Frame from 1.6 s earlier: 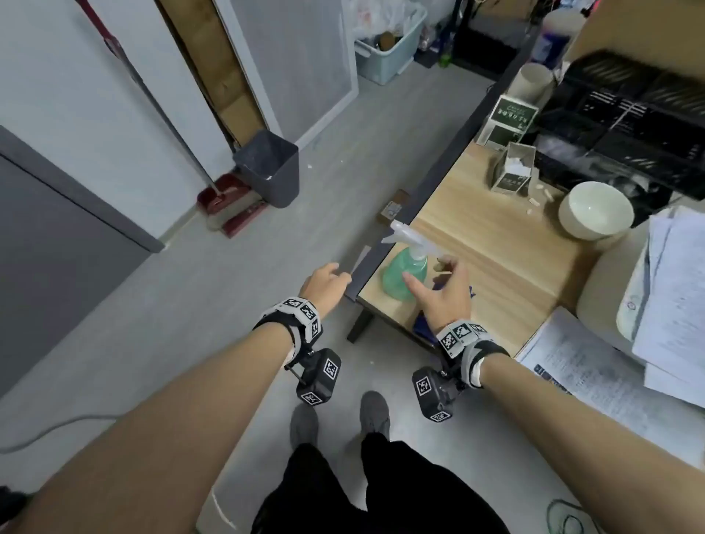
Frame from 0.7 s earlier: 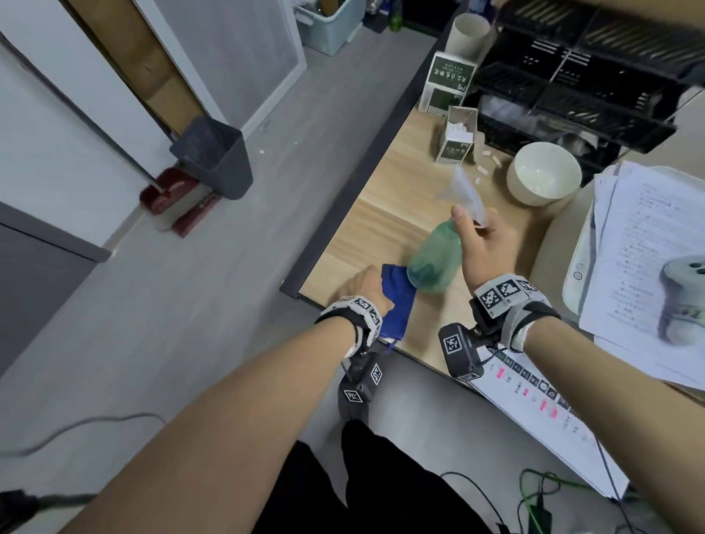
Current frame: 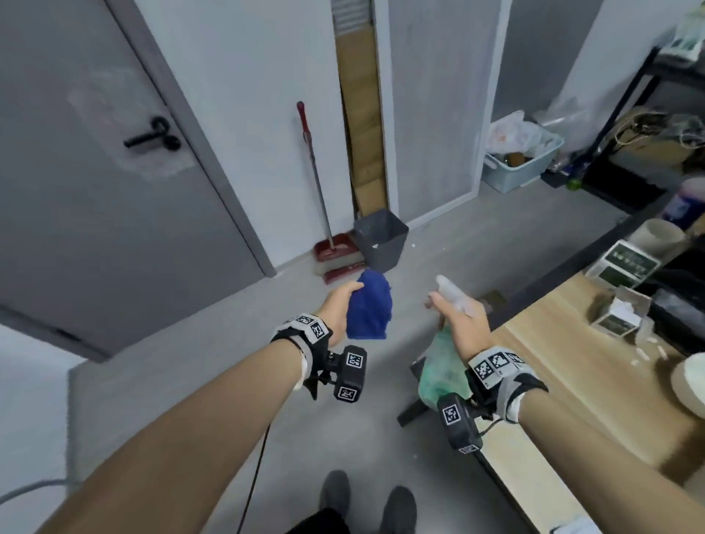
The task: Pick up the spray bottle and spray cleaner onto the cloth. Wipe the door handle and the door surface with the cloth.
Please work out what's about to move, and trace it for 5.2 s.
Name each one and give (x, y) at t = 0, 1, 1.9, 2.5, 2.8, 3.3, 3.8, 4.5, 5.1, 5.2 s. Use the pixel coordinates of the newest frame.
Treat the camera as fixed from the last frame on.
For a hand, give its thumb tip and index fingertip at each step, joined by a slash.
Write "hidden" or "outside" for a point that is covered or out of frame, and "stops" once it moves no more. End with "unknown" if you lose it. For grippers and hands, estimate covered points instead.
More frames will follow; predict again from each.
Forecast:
green spray bottle with white nozzle: (446, 352) (281, 298) (264, 275) (287, 301) (327, 311) (479, 347) (495, 359) hidden hidden hidden
blue cloth: (370, 306) (247, 234) (239, 237) (240, 231) (290, 265) (402, 312) (415, 321) (223, 283) (126, 249) (125, 230)
left hand: (370, 286)/(371, 297) (209, 224)/(218, 213) (203, 221)/(211, 209) (196, 213)/(207, 205) (262, 244)/(268, 238) (392, 287)/(399, 286) (408, 299)/(416, 293) (194, 251)/(203, 251) (86, 222)/(96, 211) (88, 205)/(94, 198)
right hand: (435, 299)/(438, 282) (237, 258)/(243, 265) (231, 234)/(245, 248) (257, 260)/(267, 274) (311, 267)/(327, 273) (477, 317)/(488, 323) (514, 321)/(524, 315) (226, 248)/(233, 259) (112, 219)/(122, 222) (106, 198)/(125, 203)

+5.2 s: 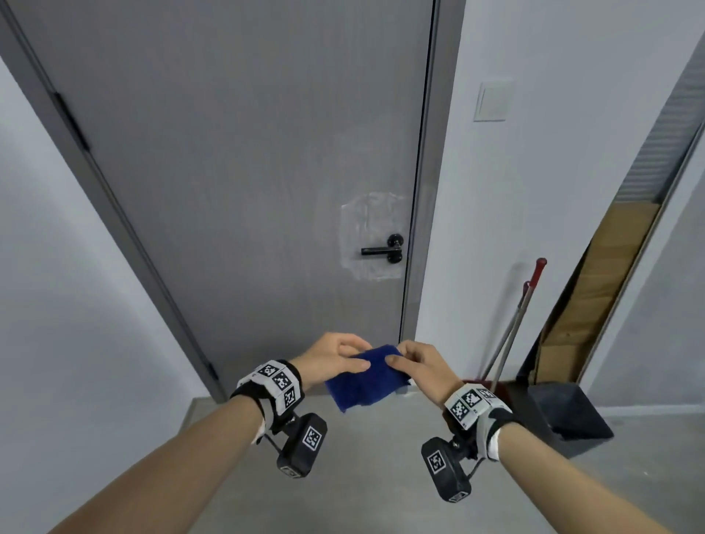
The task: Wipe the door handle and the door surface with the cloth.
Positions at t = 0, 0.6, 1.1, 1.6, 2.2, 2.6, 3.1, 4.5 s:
blue cloth: (368, 379) (377, 269) (417, 225) (384, 245) (364, 252) (390, 248) (392, 235) (401, 242)
left hand: (368, 363)/(371, 351) (362, 263)/(363, 263) (354, 253)/(355, 246) (361, 246)/(361, 246) (355, 254)/(361, 252) (364, 250)/(370, 248) stops
right hand: (384, 358)/(397, 368) (383, 269)/(382, 267) (408, 230)/(417, 233) (390, 240)/(396, 242) (367, 261)/(362, 253) (402, 259)/(390, 251) (402, 235)/(398, 232) (407, 242)/(405, 240)

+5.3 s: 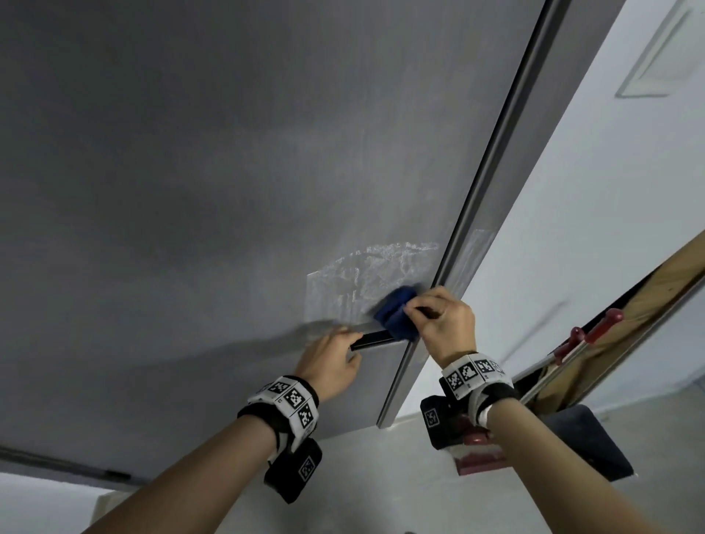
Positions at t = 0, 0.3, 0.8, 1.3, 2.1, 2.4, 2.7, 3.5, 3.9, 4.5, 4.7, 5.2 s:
blue cloth: (397, 312) (450, 239) (419, 217) (407, 276) (389, 275) (368, 241) (368, 311) (343, 323) (322, 223) (314, 321) (307, 263) (334, 321)
left hand: (359, 352)/(367, 334) (345, 312)/(357, 279) (299, 246)/(315, 160) (328, 256)/(323, 180) (310, 239)/(289, 176) (310, 238)/(283, 175) (291, 252)/(279, 182) (286, 256)/(262, 174) (284, 257)/(261, 174) (268, 270)/(249, 201) (265, 271)/(248, 201) (265, 301)/(250, 249)
right hand: (407, 308)/(406, 308) (474, 243)/(479, 242) (436, 214)/(434, 211) (420, 273)/(417, 275) (401, 270)/(402, 272) (386, 230)/(388, 235) (378, 306)/(375, 312) (356, 312)/(358, 321) (345, 202)/(345, 207) (327, 308)/(325, 311) (327, 250)/(327, 249) (348, 318)/(345, 315)

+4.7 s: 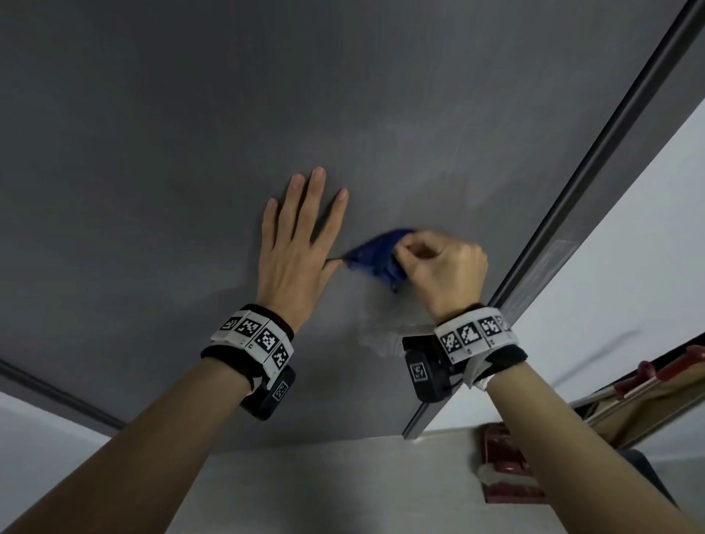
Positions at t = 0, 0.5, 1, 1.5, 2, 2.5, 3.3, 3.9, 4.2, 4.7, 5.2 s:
blue cloth: (380, 257) (390, 320) (396, 317) (385, 324) (418, 326) (400, 330) (418, 348) (353, 351) (440, 357) (364, 363) (448, 349)
left hand: (335, 261)/(334, 190) (327, 291)/(326, 237) (346, 308)/(338, 275) (349, 327)/(347, 303) (354, 330)/(349, 303) (335, 339)/(328, 307) (340, 345)/(331, 310) (332, 357)/(323, 328) (357, 364)/(357, 334) (350, 364)/(352, 337) (392, 365)/(393, 344)
right hand: (403, 245)/(401, 244) (404, 319)/(401, 315) (352, 348)/(389, 317) (369, 348)/(384, 319) (398, 347)/(416, 319) (394, 354)/(402, 325) (412, 368)/(417, 340) (356, 372)/(348, 350) (435, 374)/(435, 351) (365, 386)/(359, 366) (439, 366)/(448, 343)

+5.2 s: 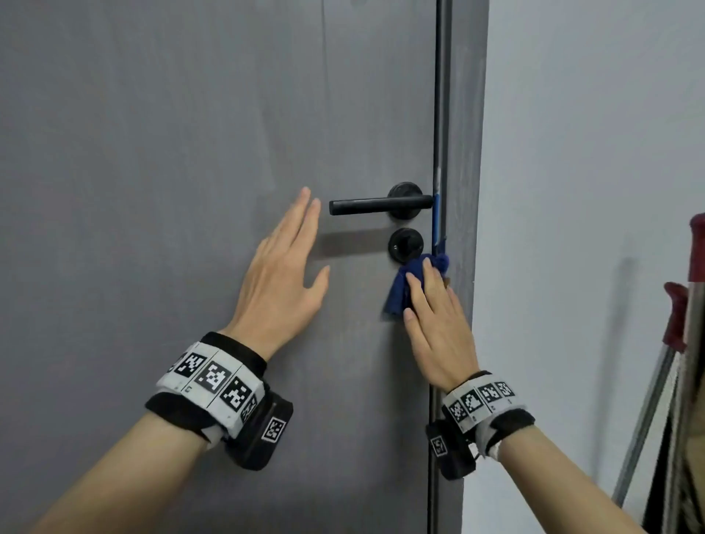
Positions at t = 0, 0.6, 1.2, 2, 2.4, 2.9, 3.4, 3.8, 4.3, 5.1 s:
blue cloth: (412, 281) (441, 226) (466, 192) (383, 189) (379, 161) (405, 173) (415, 175) (414, 176) (403, 162) (388, 205)
left hand: (325, 271)/(312, 200) (353, 209)/(359, 200) (358, 212)/(361, 200) (352, 198)/(351, 202) (327, 133)/(322, 145) (359, 193)/(359, 202) (393, 165)/(390, 167) (380, 156)/(390, 152) (383, 156)/(384, 175) (375, 198)/(380, 204)
right hand: (408, 313)/(411, 276) (445, 242)/(446, 217) (479, 198)/(476, 175) (386, 201)/(391, 193) (402, 161)/(385, 154) (415, 171)/(410, 163) (432, 162)/(424, 180) (417, 174)/(416, 186) (418, 170)/(395, 170) (420, 245)/(396, 229)

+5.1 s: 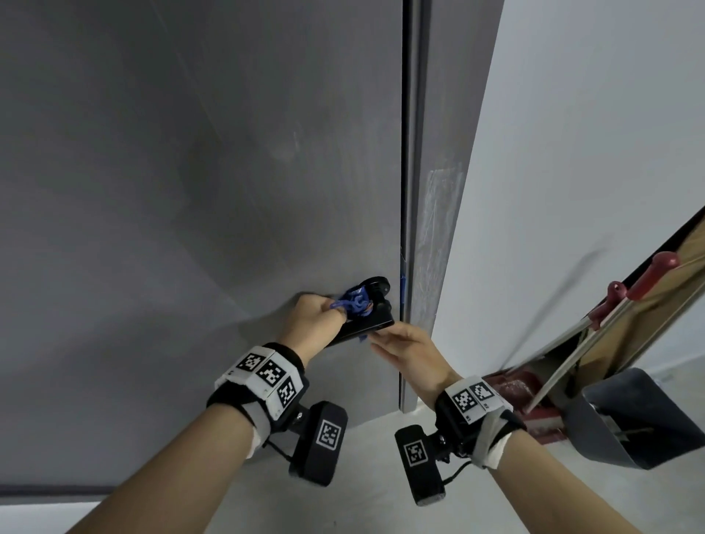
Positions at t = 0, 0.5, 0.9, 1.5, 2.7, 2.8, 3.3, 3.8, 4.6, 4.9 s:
blue cloth: (356, 304) (371, 314) (375, 315) (364, 314) (420, 314) (424, 309) (458, 246) (445, 156) (432, 159) (426, 261)
left hand: (342, 315)/(347, 322) (355, 313)/(360, 319) (354, 321)/(358, 332) (359, 327)/(353, 324) (346, 329)/(329, 346) (348, 318)/(334, 336) (429, 239)/(437, 232) (414, 156)/(408, 149) (365, 322)/(354, 330) (371, 327)/(370, 317)
right hand: (383, 344)/(363, 328) (399, 333)/(395, 300) (395, 347)/(372, 326) (386, 322)/(394, 319) (427, 322)/(435, 310) (432, 317)/(445, 305) (471, 221)/(486, 210) (483, 144)/(475, 136) (439, 162)/(447, 159) (434, 263)/(441, 268)

